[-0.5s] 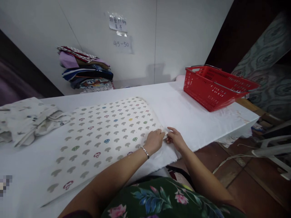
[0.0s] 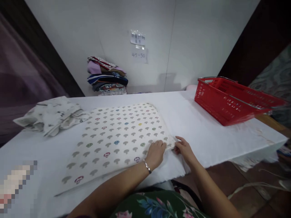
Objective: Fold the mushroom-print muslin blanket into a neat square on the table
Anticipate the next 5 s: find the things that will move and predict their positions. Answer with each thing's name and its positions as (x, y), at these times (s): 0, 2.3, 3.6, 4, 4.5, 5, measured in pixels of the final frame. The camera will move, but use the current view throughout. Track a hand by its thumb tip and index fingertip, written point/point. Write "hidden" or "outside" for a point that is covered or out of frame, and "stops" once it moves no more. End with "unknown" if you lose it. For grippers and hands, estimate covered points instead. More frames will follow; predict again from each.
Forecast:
mushroom-print muslin blanket: (122, 131) (122, 132) (130, 124) stops
left hand: (160, 150)/(165, 147) (93, 146)/(93, 140) (114, 110)/(116, 109) (113, 110)/(114, 110) stops
right hand: (175, 143)/(175, 137) (150, 132)/(152, 125) (141, 105)/(139, 103) (141, 106)/(140, 106) stops

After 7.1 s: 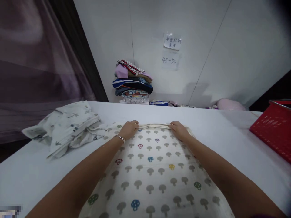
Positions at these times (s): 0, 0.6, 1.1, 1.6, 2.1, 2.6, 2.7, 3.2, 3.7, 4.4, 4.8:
left hand: (138, 128)/(139, 129) (137, 129)/(139, 127) (138, 128)/(138, 127) (138, 129)/(139, 129) (137, 122)/(139, 121) (138, 122)/(140, 119) (138, 122)/(140, 118) (140, 123)/(141, 122) (129, 124)/(126, 124) (130, 125)/(133, 120) (148, 131)/(147, 124)
right hand: (171, 128)/(168, 127) (171, 127)/(169, 126) (170, 126)/(168, 126) (172, 123)/(170, 123) (172, 123)/(169, 122) (170, 123)/(168, 121) (170, 122)/(168, 121) (170, 121)/(171, 122) (172, 120)/(172, 121) (170, 121)/(172, 122) (175, 123)/(177, 122)

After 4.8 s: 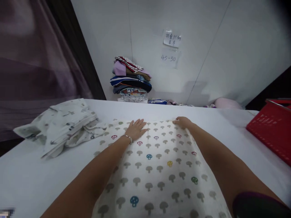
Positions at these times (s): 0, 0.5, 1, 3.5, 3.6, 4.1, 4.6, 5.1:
mushroom-print muslin blanket: (153, 147) (153, 146) (153, 146) (146, 176) (146, 176) (146, 176) (146, 176) (146, 179)
right hand: (174, 122)/(176, 120) (180, 122)/(183, 123) (181, 120)/(183, 124) outside/(210, 204) outside/(207, 204) outside outside outside

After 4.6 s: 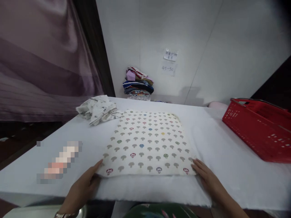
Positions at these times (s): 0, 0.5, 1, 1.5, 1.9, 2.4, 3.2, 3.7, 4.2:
left hand: (97, 176)/(100, 161) (97, 173)/(100, 160) (101, 174)/(107, 166) (107, 181)/(112, 170) (120, 174)/(123, 169) (119, 175)/(124, 169) (129, 167)/(131, 164) (123, 172)/(129, 169) (116, 171)/(122, 165)
right hand: (201, 174)/(191, 165) (199, 168)/(192, 159) (199, 171)/(193, 164) (194, 176)/(187, 167) (177, 173)/(173, 169) (178, 175)/(173, 169) (203, 164)/(198, 160) (204, 172)/(195, 164) (202, 166)/(199, 166)

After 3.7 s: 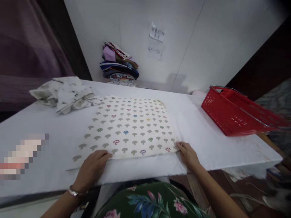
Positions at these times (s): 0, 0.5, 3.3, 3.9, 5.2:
left hand: (105, 160)/(111, 156) (96, 160)/(103, 154) (60, 178)/(68, 164) (56, 168)/(67, 158) unknown

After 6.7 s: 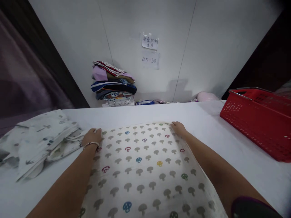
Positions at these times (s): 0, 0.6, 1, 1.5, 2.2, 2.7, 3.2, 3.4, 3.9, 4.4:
left hand: (101, 129)/(98, 131) (150, 134)/(149, 135) (163, 132)/(162, 134) (164, 133)/(163, 135) (166, 134)/(165, 135) (167, 135)/(165, 136) (166, 136)/(164, 138) (166, 135)/(165, 135) (171, 133)/(168, 129) (157, 132)/(155, 127)
right hand: (172, 125)/(171, 125) (167, 132)/(167, 129) (165, 139)/(165, 135) (168, 134)/(166, 136) (168, 134)/(167, 137) (167, 137)/(166, 137) (169, 135)/(167, 135) (168, 137)/(166, 138) (170, 135)/(168, 133) (172, 123)/(171, 124)

